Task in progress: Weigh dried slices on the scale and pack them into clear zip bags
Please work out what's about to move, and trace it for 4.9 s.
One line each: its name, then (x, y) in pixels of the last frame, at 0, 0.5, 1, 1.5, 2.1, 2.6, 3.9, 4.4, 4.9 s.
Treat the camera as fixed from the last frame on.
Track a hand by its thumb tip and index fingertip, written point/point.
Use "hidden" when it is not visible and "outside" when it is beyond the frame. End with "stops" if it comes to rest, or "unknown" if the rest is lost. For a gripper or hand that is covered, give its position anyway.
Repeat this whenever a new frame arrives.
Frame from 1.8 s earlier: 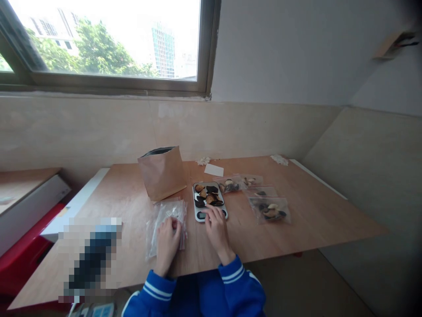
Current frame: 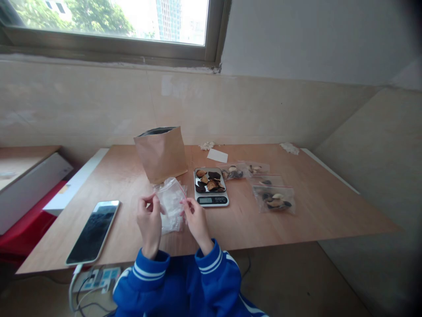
clear zip bag: (170, 197) (168, 188) (183, 189) (185, 190) (181, 190) (178, 187) (178, 190) (180, 190) (181, 186)
bunch of dried slices: (210, 181) (210, 181) (207, 179) (206, 177) (193, 176) (199, 178) (178, 188) (180, 189) (184, 190)
left hand: (157, 197)/(156, 196) (161, 186)/(158, 186) (178, 184)/(176, 185) (180, 185)/(178, 186) (173, 181)/(172, 186) (169, 179)/(167, 184) (169, 181)/(166, 187) (172, 178)/(168, 185) (177, 180)/(174, 186)
right hand: (183, 200)/(180, 203) (223, 183)/(220, 177) (208, 185)/(207, 179) (213, 175)/(210, 174) (188, 170)/(183, 172) (194, 179)/(194, 175) (206, 170)/(204, 167) (212, 177)/(210, 172) (186, 176)/(181, 172)

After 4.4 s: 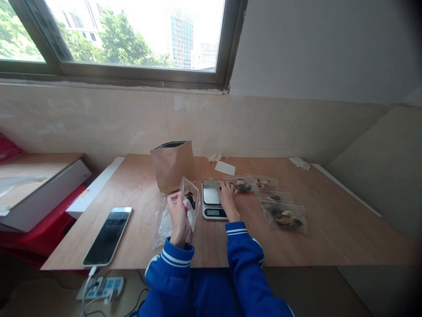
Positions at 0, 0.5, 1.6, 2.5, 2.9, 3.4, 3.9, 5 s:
clear zip bag: (190, 201) (191, 197) (191, 202) (197, 212) (197, 217) (198, 210) (206, 212) (202, 216)
bunch of dried slices: (191, 200) (194, 201) (193, 207) (198, 216) (199, 221) (199, 216) (209, 215) (205, 218)
left hand: (183, 190)/(179, 195) (188, 191)/(185, 196) (187, 197)/(184, 204) (181, 197)/(187, 195) (179, 200)/(186, 199) (175, 197)/(183, 199) (185, 204)/(190, 204) (180, 204)/(184, 203)
right hand: (220, 189)/(217, 185) (196, 188)/(191, 183) (192, 217)/(199, 192) (213, 209)/(207, 201) (211, 204)/(206, 212) (221, 194)/(219, 203) (220, 199)/(213, 197) (220, 206)/(218, 206)

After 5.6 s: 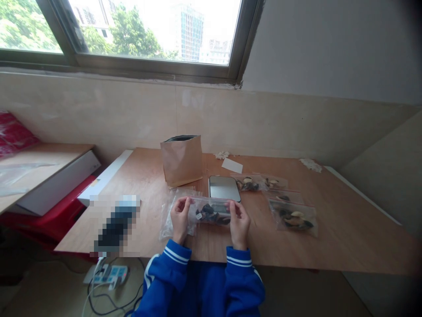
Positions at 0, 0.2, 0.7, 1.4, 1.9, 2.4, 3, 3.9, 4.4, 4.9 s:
left hand: (190, 199)/(190, 200) (192, 199)/(193, 201) (196, 201)/(196, 204) (200, 203)/(200, 203) (203, 205)/(202, 205) (203, 207)/(203, 206) (204, 208)/(203, 207) (206, 211)/(206, 212) (211, 209)/(211, 210) (209, 201)/(209, 203)
right hand: (232, 203)/(228, 202) (232, 204)/(228, 205) (229, 206)/(227, 205) (226, 207)/(225, 206) (223, 208)/(222, 206) (223, 209)/(220, 207) (222, 212)/(220, 210) (216, 211)/(216, 211) (217, 207)/(214, 210) (213, 199)/(211, 205)

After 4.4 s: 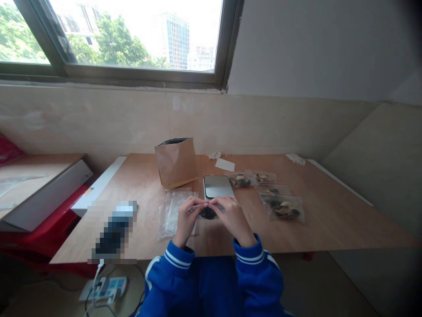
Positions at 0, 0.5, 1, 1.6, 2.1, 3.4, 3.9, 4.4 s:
brown paper pouch: (177, 163) (177, 163) (177, 163) (177, 163) (177, 163) (189, 184) (187, 182) (187, 181)
clear zip bag: (208, 212) (206, 209) (206, 203) (219, 205) (286, 216) stops
bunch of dried slices: (208, 213) (206, 211) (207, 207) (222, 210) (288, 222) stops
left hand: (207, 205)/(207, 206) (204, 198)/(205, 200) (192, 190)/(197, 195) (198, 188)/(205, 195) (172, 141)/(163, 131) (190, 197)/(191, 200) (186, 190)/(187, 192) (185, 188)/(185, 187)
right hand: (212, 203)/(210, 206) (209, 196)/(207, 202) (217, 193)/(213, 198) (240, 189)/(237, 195) (301, 198)/(303, 205) unknown

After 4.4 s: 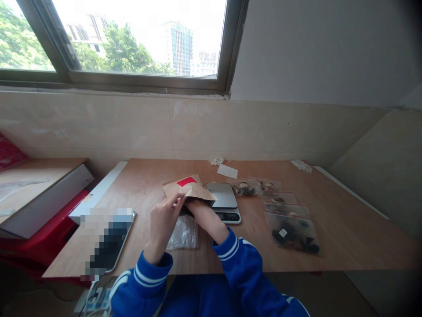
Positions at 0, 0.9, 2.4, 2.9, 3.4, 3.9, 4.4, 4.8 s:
brown paper pouch: (188, 189) (191, 183) (192, 184) (189, 184) (189, 185) (192, 184) (192, 182) (187, 183)
bunch of dried slices: hidden (217, 194) (222, 191) (223, 191) (223, 191) (228, 192) (220, 194) (223, 193)
left hand: (185, 198)/(185, 197) (181, 182)/(180, 182) (182, 183)/(180, 182) (185, 191)/(185, 189) (187, 197)/(187, 192) (185, 187)/(184, 184) (184, 183)/(183, 181) (181, 194)/(180, 190)
right hand: (188, 206)/(178, 200) (222, 196)/(212, 189) (226, 190)/(229, 180) (196, 200)/(184, 197) (188, 197)/(180, 193) (227, 200)/(224, 194) (225, 197)/(216, 190) (188, 195)/(181, 191)

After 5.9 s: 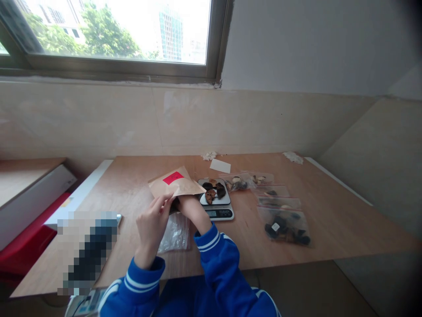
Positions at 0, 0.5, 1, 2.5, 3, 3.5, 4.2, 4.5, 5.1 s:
brown paper pouch: (175, 184) (174, 184) (178, 181) (180, 181) (173, 176) (166, 165) stops
clear zip bag: (176, 233) (176, 233) (176, 233) (176, 233) (176, 233) (176, 233) (176, 218) (187, 214) (187, 195)
left hand: (170, 199)/(171, 196) (167, 192)/(168, 190) (166, 182)/(165, 182) (166, 182)/(164, 182) (159, 168)/(157, 170) (160, 172)/(152, 165) (190, 223)/(188, 231) (169, 217)/(169, 230) (176, 192)/(176, 204)
right hand: (173, 196)/(167, 191) (182, 199)/(172, 196) (216, 195)/(225, 185) (236, 198)/(233, 195) (236, 198)/(231, 196) (242, 216)/(237, 213) (194, 225)/(191, 225) (205, 212)/(205, 222) (218, 197)/(216, 191)

